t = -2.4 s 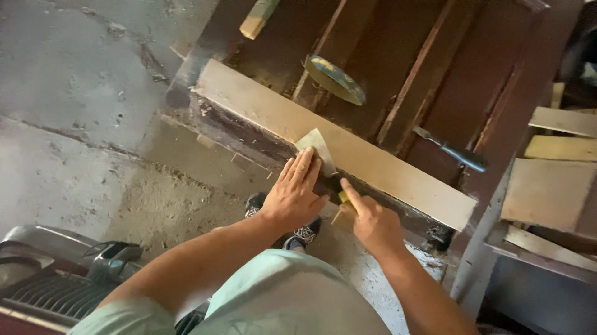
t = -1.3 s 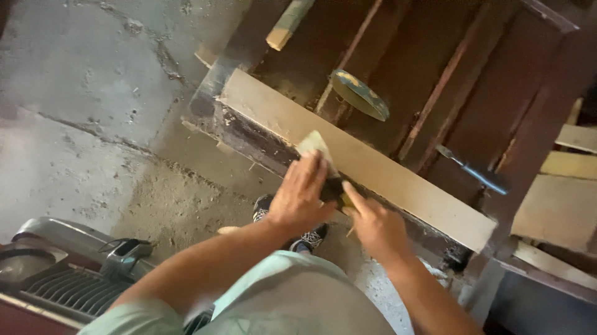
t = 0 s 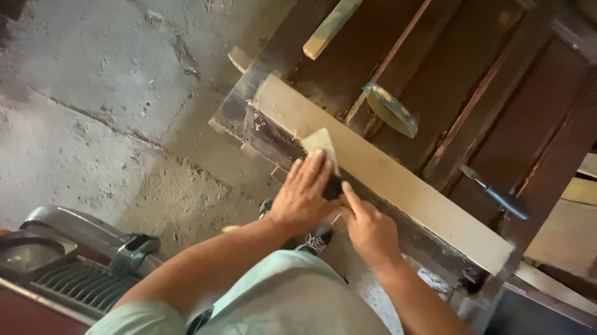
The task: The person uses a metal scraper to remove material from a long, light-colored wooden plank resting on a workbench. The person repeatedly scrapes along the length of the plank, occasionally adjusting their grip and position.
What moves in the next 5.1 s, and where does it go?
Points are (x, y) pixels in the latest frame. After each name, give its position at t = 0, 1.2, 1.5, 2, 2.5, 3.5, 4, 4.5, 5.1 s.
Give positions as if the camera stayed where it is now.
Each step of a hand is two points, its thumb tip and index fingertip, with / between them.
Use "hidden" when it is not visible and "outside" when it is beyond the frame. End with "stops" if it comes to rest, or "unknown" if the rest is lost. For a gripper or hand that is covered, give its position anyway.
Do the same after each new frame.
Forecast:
metal scraper with black and yellow handle: (328, 166) (291, 143) (285, 136) (274, 130) (263, 150) (288, 151) (293, 152) (303, 158) (310, 163)
left hand: (341, 204)/(333, 162) (301, 177)/(289, 135) (295, 171)/(282, 129) (290, 163)/(273, 125) (265, 189)/(253, 150) (252, 172)/(261, 155) (259, 171)/(269, 153) (269, 178)/(281, 161) (277, 182)/(288, 163)
right hand: (342, 211)/(346, 183) (303, 188)/(309, 157) (297, 180)/(303, 152) (289, 173)/(292, 145) (277, 199)/(292, 172) (272, 198)/(277, 162) (272, 194)/(281, 163) (280, 195)/(292, 164) (289, 204)/(302, 175)

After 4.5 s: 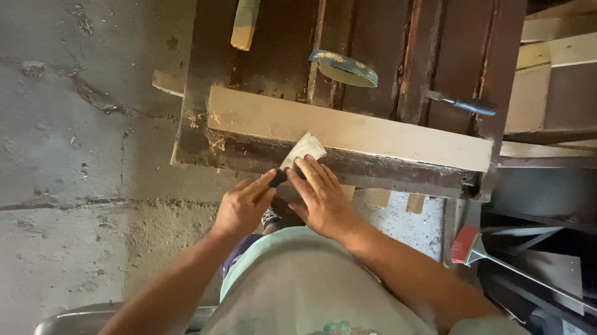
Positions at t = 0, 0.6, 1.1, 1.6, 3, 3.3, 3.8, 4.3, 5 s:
metal scraper with black and yellow handle: (294, 159) (302, 161) (302, 176) (403, 196) (447, 180) (449, 181) (451, 179) (450, 177) (453, 191)
left hand: (271, 194)/(274, 172) (280, 194)/(281, 171) (315, 212)/(314, 196) (419, 219)/(416, 217) (455, 211)/(444, 180) (456, 210)/(445, 180) (464, 214)/(452, 181) (458, 208)/(444, 177) (468, 213)/(448, 191)
right hand: (289, 204)/(288, 171) (302, 208)/(301, 177) (324, 234)/(328, 193) (427, 230)/(420, 206) (473, 215)/(463, 192) (481, 216)/(466, 195) (478, 211)/(469, 189) (481, 212)/(475, 190) (472, 251)/(459, 225)

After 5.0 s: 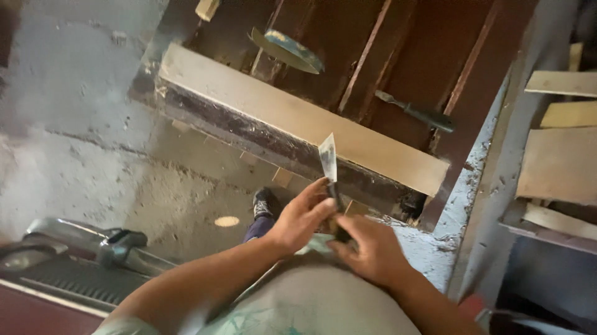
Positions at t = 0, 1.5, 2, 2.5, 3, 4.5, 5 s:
metal scraper with black and yellow handle: (331, 177) (251, 108) (273, 115) (278, 114) (290, 122) (311, 137) (320, 143)
left hand: (333, 201)/(335, 181) (224, 118)/(239, 108) (250, 119)/(261, 112) (253, 120)/(267, 112) (264, 128)/(275, 119) (287, 147)/(296, 134) (296, 152)/(302, 140)
right hand: (330, 245)/(332, 218) (240, 174)/(244, 148) (243, 175)/(247, 145) (261, 225)/(265, 228) (273, 225)/(280, 236) (441, 234)/(430, 229) (428, 201)/(435, 206)

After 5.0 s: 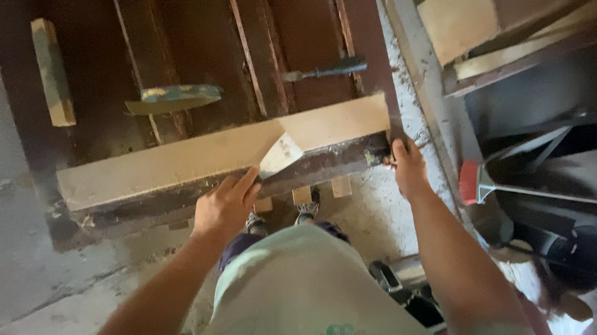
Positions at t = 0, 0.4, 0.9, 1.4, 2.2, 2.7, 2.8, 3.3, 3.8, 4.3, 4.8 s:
metal scraper with black and yellow handle: (272, 163) (264, 169) (246, 176) (238, 179) (254, 171) (280, 160) (287, 158) (298, 157) (305, 155) (322, 152) (185, 195)
left hand: (258, 187)/(255, 171) (250, 197)/(246, 170) (227, 205)/(231, 187) (221, 210)/(221, 189) (241, 201)/(242, 181) (267, 188)/(266, 169) (267, 183)/(272, 165) (280, 183)/(283, 163) (286, 181)/(290, 161) (302, 175)/(307, 157) (166, 227)/(166, 206)

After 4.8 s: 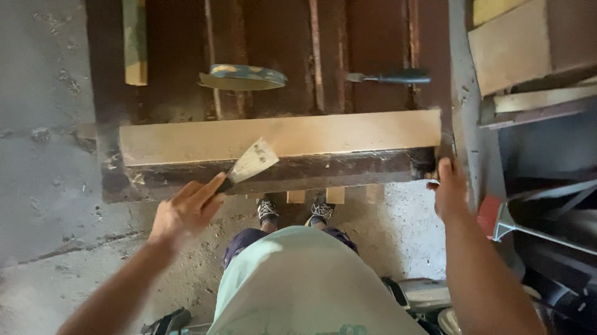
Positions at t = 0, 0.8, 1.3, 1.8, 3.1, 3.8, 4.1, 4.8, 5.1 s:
metal scraper with black and yellow handle: (243, 168) (236, 169) (255, 159) (271, 156) (266, 161) (311, 152) (294, 158) (205, 171) (233, 169)
left hand: (220, 195)/(223, 176) (214, 195)/(217, 176) (237, 182)/(241, 164) (253, 176)/(258, 159) (247, 187)/(248, 171) (291, 173)/(294, 159) (275, 181)/(280, 162) (186, 202)/(183, 179) (204, 206)/(216, 184)
right hand: (445, 162)/(450, 159) (443, 157)/(444, 152) (443, 157)/(447, 156) (442, 157)/(446, 153) (444, 158)/(450, 155) (446, 159)/(453, 155) (443, 161)/(447, 156) (448, 159)/(451, 155) (439, 159)/(429, 161)

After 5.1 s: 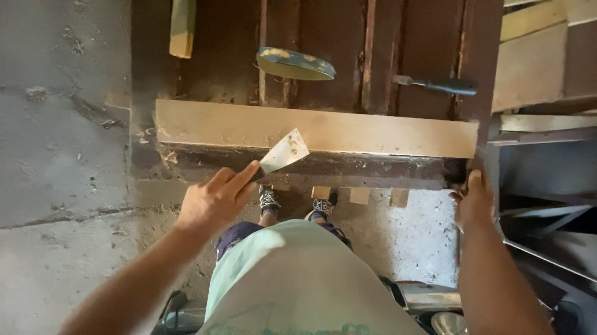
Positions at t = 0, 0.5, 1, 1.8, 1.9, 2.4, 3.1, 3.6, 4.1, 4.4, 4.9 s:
metal scraper with black and yellow handle: (274, 159) (296, 157) (308, 155) (270, 162) (271, 160) (305, 157) (284, 162) (262, 152) (225, 158) (261, 151) (211, 144)
left hand: (240, 194)/(255, 173) (276, 177)/(280, 155) (287, 177)/(294, 158) (245, 185)/(252, 170) (247, 183)/(252, 168) (285, 179)/(290, 162) (264, 180)/(268, 164) (240, 174)/(250, 154) (198, 183)/(205, 165) (240, 175)/(242, 156) (178, 164)/(192, 147)
right hand: (477, 173)/(463, 174) (478, 173)/(468, 170) (479, 171)/(478, 172) (480, 175)/(481, 171) (482, 173)/(484, 169) (480, 172)/(482, 168) (477, 177)/(475, 172) (396, 246)/(390, 242) (355, 223)/(352, 214) (334, 202)/(329, 196) (309, 183)/(296, 190)

